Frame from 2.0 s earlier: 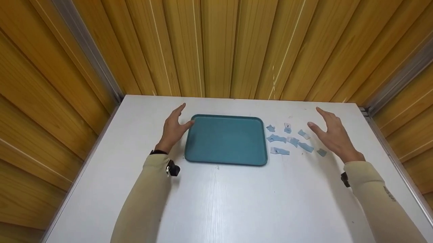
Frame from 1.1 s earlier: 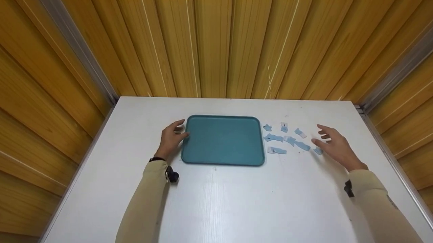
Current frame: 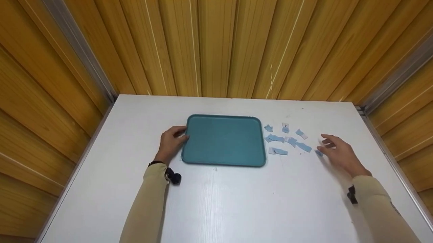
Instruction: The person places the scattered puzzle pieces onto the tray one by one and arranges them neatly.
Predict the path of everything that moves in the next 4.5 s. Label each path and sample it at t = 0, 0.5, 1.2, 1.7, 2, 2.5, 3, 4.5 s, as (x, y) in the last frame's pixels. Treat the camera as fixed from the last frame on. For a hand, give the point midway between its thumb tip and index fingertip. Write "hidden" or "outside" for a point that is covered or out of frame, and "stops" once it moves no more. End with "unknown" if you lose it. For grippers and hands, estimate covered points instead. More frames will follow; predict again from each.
small square light blue paper piece: (319, 153) (320, 150) (319, 151) (316, 148) (313, 145) (302, 142) (288, 141) (232, 146)
right hand: (323, 143) (321, 153) (324, 155) (321, 152) (318, 149) (308, 145) (292, 144) (236, 149)

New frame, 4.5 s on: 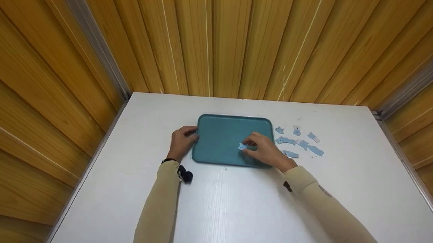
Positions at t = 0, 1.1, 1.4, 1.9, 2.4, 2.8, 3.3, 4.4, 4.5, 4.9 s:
small square light blue paper piece: (242, 146) (212, 149) (207, 151) (203, 153) stops
right hand: (246, 150) (216, 151) (211, 153) (207, 154) (205, 157) (205, 158) (205, 156) (238, 143) (243, 142) (269, 141)

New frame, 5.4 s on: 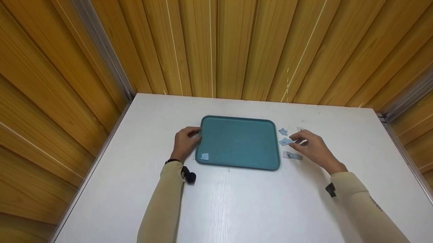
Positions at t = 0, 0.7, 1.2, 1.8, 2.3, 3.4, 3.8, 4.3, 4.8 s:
blue and white rectangular paper strip: (292, 156) (292, 156) (292, 156) (292, 155) (292, 155) (287, 149) (279, 147) (266, 146) (251, 146)
right hand: (294, 144) (300, 151) (299, 157) (299, 158) (299, 158) (295, 154) (287, 151) (273, 150) (257, 151)

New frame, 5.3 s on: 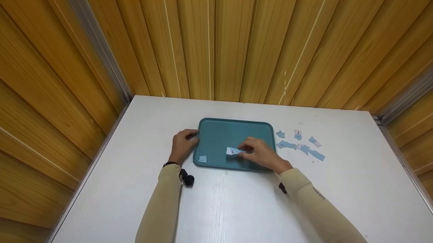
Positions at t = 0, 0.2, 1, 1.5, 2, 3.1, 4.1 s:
blue and white rectangular paper strip: (235, 151) (232, 152) (223, 156) (220, 158) stops
right hand: (242, 155) (238, 155) (228, 159) (226, 160) (224, 161) (225, 160) (248, 150)

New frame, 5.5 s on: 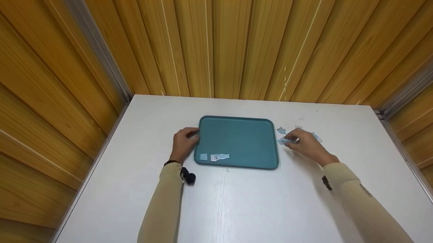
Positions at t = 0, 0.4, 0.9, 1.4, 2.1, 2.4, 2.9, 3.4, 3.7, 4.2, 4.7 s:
right hand: (290, 144) (295, 143) (297, 144) (296, 145) (296, 145) (297, 147) (298, 148) (298, 149) (298, 150) (299, 150) (298, 146)

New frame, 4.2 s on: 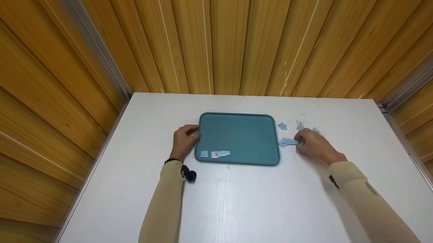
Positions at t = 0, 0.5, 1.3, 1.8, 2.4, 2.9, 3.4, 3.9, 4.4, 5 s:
long jagged light blue paper piece: (290, 142) (287, 137) (269, 139) (258, 142) (250, 149) (246, 153) (243, 154) stops
right hand: (301, 145) (299, 141) (281, 143) (270, 147) (261, 153) (255, 157) (253, 159) (253, 160) (254, 160) (264, 151)

